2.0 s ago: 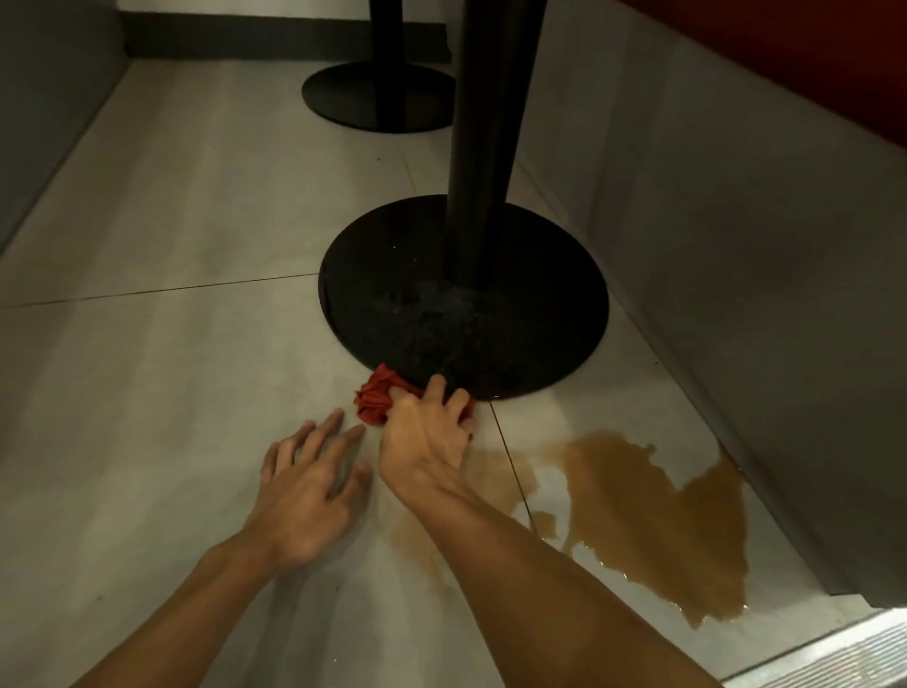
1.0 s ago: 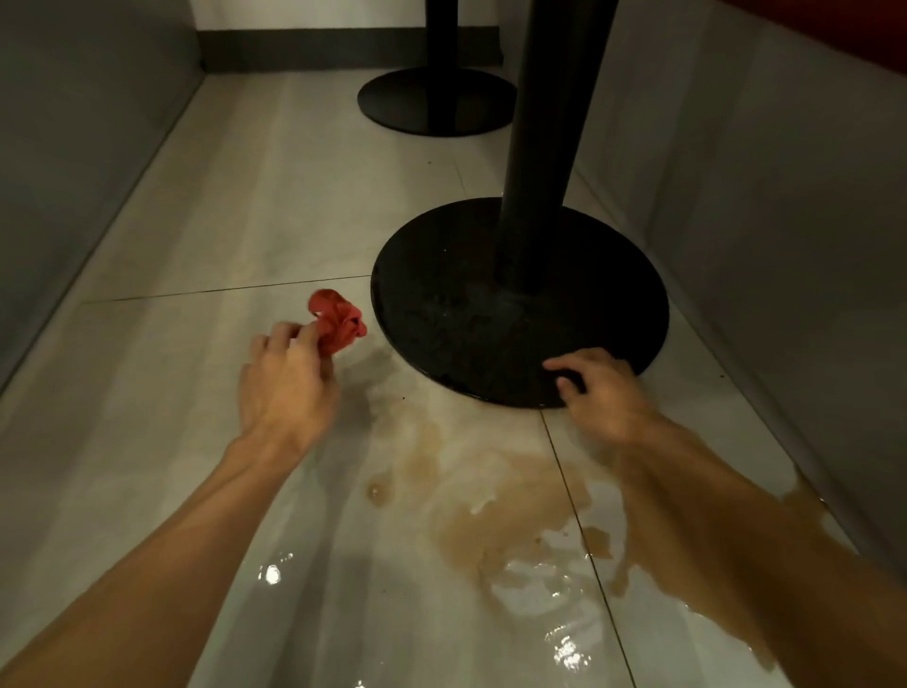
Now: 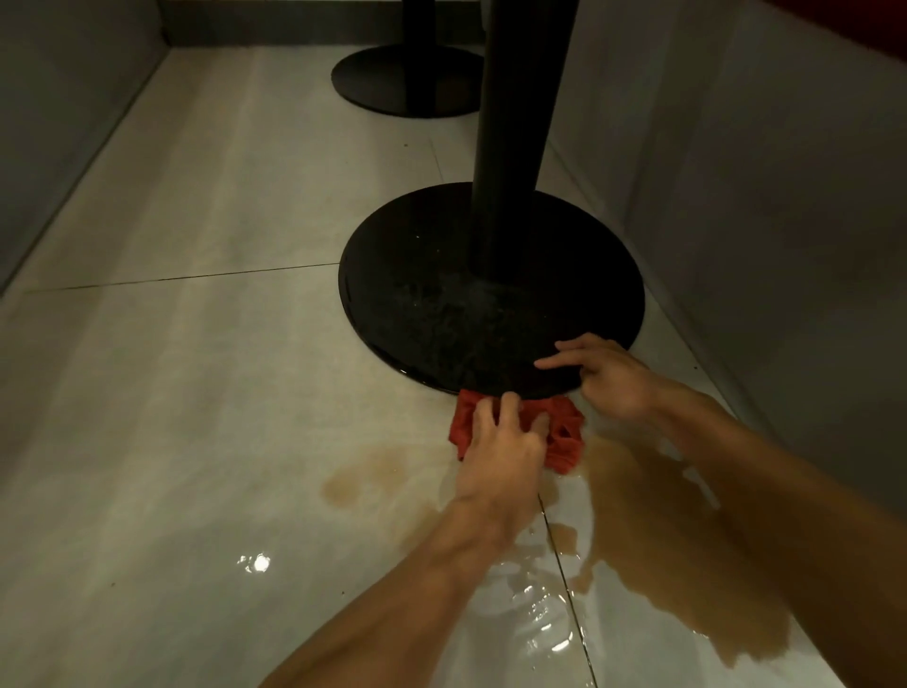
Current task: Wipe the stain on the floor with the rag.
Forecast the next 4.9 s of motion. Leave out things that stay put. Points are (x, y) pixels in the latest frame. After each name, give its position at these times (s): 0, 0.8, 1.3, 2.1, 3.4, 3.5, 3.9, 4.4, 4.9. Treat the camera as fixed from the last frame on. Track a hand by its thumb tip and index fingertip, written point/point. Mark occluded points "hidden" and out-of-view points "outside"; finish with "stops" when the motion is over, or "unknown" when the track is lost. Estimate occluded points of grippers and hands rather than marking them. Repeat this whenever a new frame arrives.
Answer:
red rag: (522, 424) (513, 419) (349, 409) (361, 507) (339, 493) (389, 513) (336, 525) (372, 527) (498, 528)
left hand: (530, 463)/(541, 400) (532, 467)/(535, 401) (319, 428)/(334, 392) (365, 513)/(385, 512) (331, 526)/(328, 479) (382, 544)/(378, 495) (336, 531)/(358, 522) (360, 568)/(354, 532) (481, 550)/(495, 543)
right hand: (589, 376)/(535, 362) (570, 379)/(534, 362) (531, 391)/(517, 364) (526, 403)/(509, 368) (518, 404)/(505, 374) (518, 404)/(505, 373) (513, 439)/(500, 417) (555, 464)/(521, 443) (540, 474)/(518, 445)

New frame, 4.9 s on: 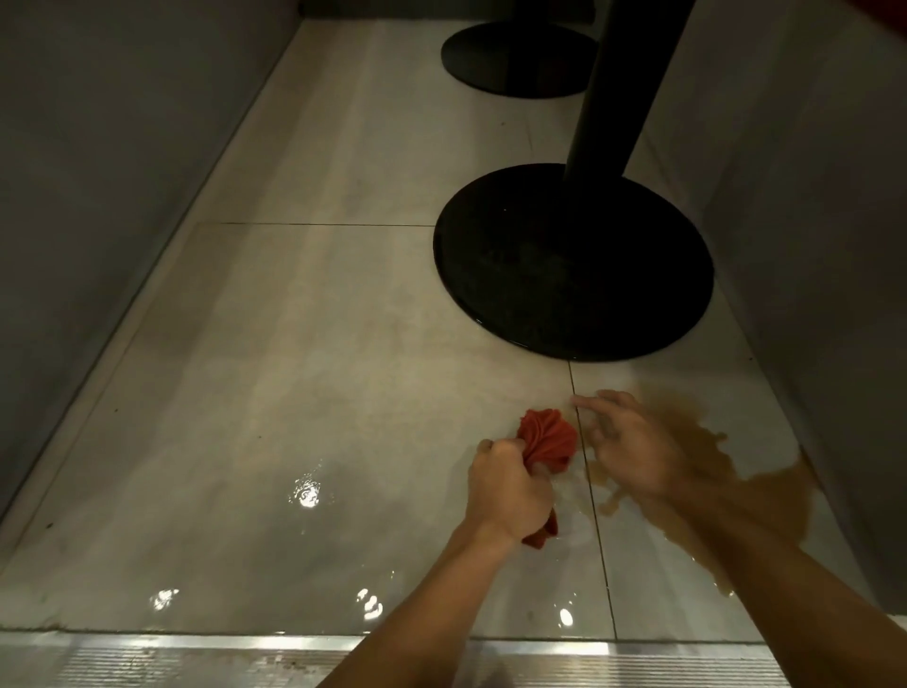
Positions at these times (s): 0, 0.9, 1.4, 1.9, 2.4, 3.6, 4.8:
red rag: (544, 451) (676, 449) (697, 332) (721, 404) (759, 494) (732, 389) (716, 328)
left hand: (528, 464)/(540, 463) (580, 420)/(600, 403) (616, 344)/(612, 319) stops
right hand: (585, 421)/(569, 396) (663, 417)/(665, 414) (709, 339)/(699, 330) (748, 435)/(716, 397) (760, 532)/(766, 480) (739, 419)/(753, 394) (728, 353)/(738, 327)

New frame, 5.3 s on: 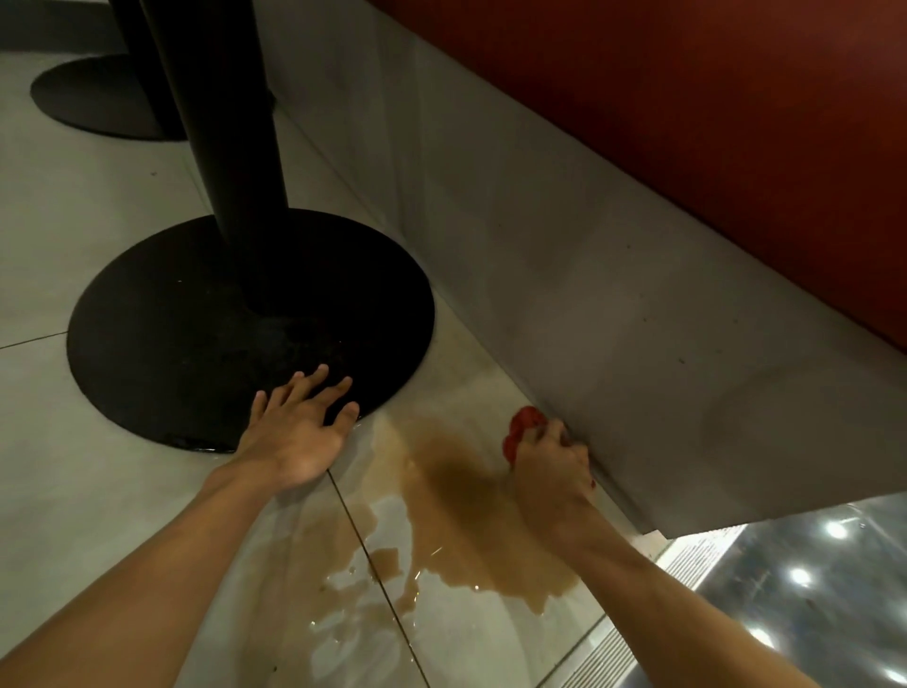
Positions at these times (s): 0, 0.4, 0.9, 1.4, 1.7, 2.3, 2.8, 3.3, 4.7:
red rag: (527, 431) (562, 488) (480, 578) (563, 493) (552, 533) (422, 658) (562, 527) (460, 651) (349, 457)
left hand: (351, 401)/(347, 372) (350, 400)/(345, 372) (351, 403)/(345, 373) (349, 402)/(345, 373) (349, 400)/(346, 373) (350, 403)/(347, 374) (348, 401)/(347, 374) (348, 403)/(346, 374) (208, 513)/(179, 472)
right hand: (537, 460)/(546, 432) (571, 543)/(574, 480) (497, 619)/(484, 544) (601, 544)/(570, 468) (561, 566)/(558, 519) (434, 669)/(415, 594) (617, 574)/(570, 496) outside/(448, 661) (344, 487)/(328, 437)

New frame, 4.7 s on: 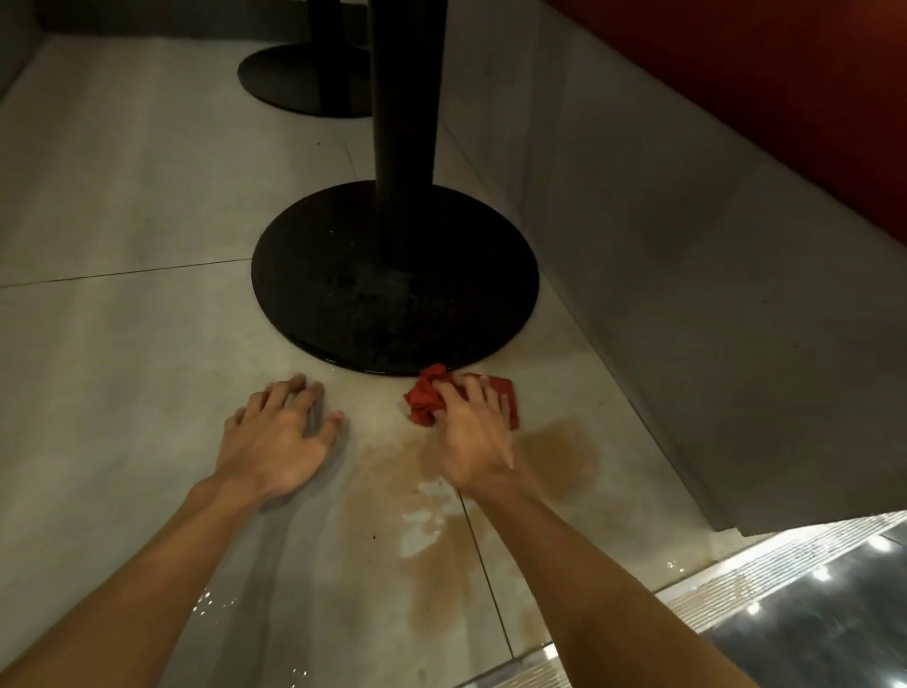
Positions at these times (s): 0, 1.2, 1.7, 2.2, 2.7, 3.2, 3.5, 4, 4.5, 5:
red rag: (449, 396) (479, 384) (335, 477) (423, 559) (276, 394) (350, 398) (432, 393) (355, 397) (382, 521) (440, 495)
left hand: (339, 411)/(319, 378) (298, 460)/(283, 412) (272, 461)/(282, 414) (272, 466)/(280, 417) (250, 492)/(228, 441) (254, 494)/(229, 441) (260, 494)/(232, 441) (262, 496)/(232, 446) (261, 497)/(232, 449) (286, 489)/(280, 460)
right hand: (442, 420)/(434, 376) (469, 393)/(462, 360) (341, 496)/(312, 464) (447, 581)/(409, 551) (319, 407)/(280, 367) (383, 425)/(348, 378) (464, 413)/(432, 377) (373, 411)/(358, 383) (400, 544)/(372, 512) (474, 492)/(440, 469)

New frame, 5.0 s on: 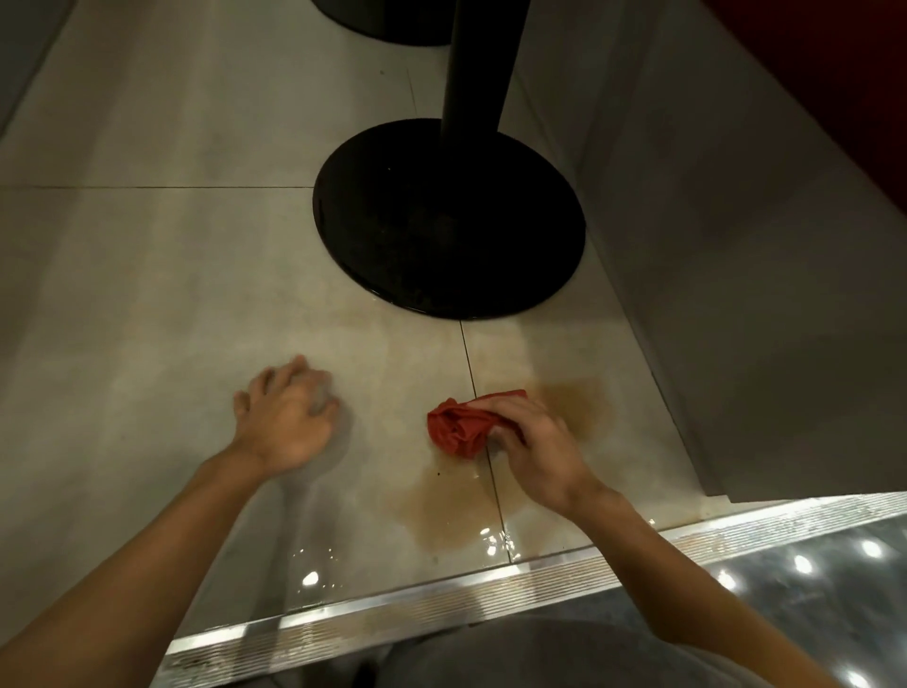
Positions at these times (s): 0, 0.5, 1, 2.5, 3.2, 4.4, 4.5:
red rag: (468, 424) (461, 432) (496, 405) (560, 405) (546, 342) (367, 316) (396, 328)
left hand: (335, 399)/(330, 375) (466, 404)/(473, 394) (476, 391)/(491, 368) (396, 417)/(398, 367) (397, 417)/(398, 365) (303, 396)/(279, 349) (301, 395)/(279, 349)
right hand: (497, 426)/(470, 402) (493, 467)/(479, 424) (510, 387)/(486, 383) (565, 383)/(555, 372) (516, 356)/(530, 320) (383, 333)/(345, 293) (415, 348)/(374, 307)

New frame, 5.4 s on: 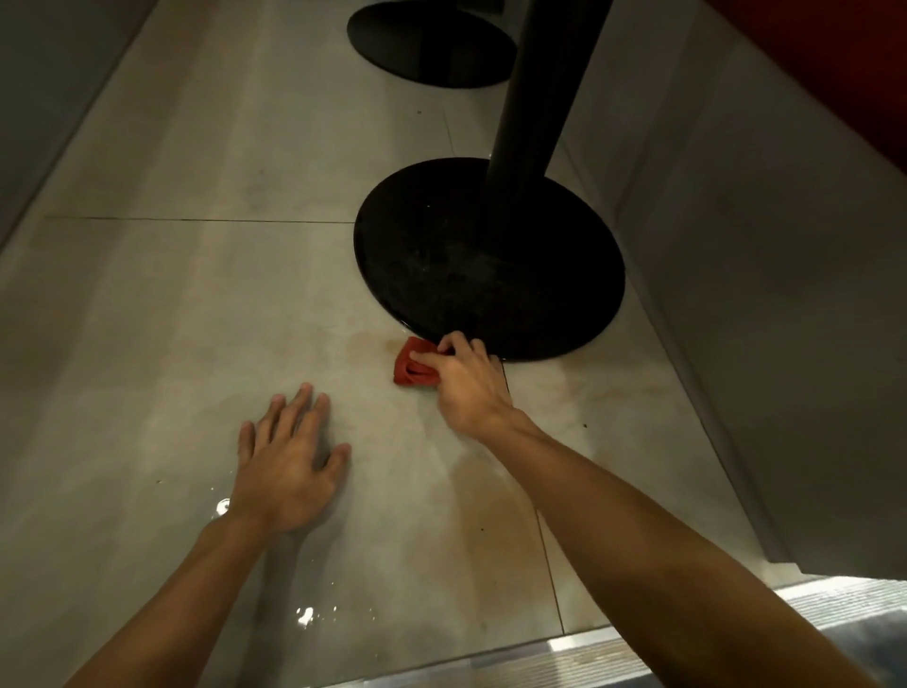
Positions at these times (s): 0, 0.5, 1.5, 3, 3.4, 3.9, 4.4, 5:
red rag: (424, 363) (473, 501) (502, 569) (540, 605) (634, 587) (632, 500) (461, 483) (631, 531)
left hand: (344, 443)/(321, 390) (343, 441)/(321, 392) (342, 441)/(320, 392) (351, 473)/(339, 421) (354, 475)/(340, 423) (359, 470)/(345, 424) (364, 475)/(345, 423) (364, 478)/(347, 428)
right hand: (449, 387)/(415, 347) (503, 530)/(457, 492) (534, 594)/(488, 576) (567, 648)/(523, 629) (657, 631)/(614, 605) (658, 512)/(624, 491) (473, 519)/(429, 483) (641, 567)/(613, 544)

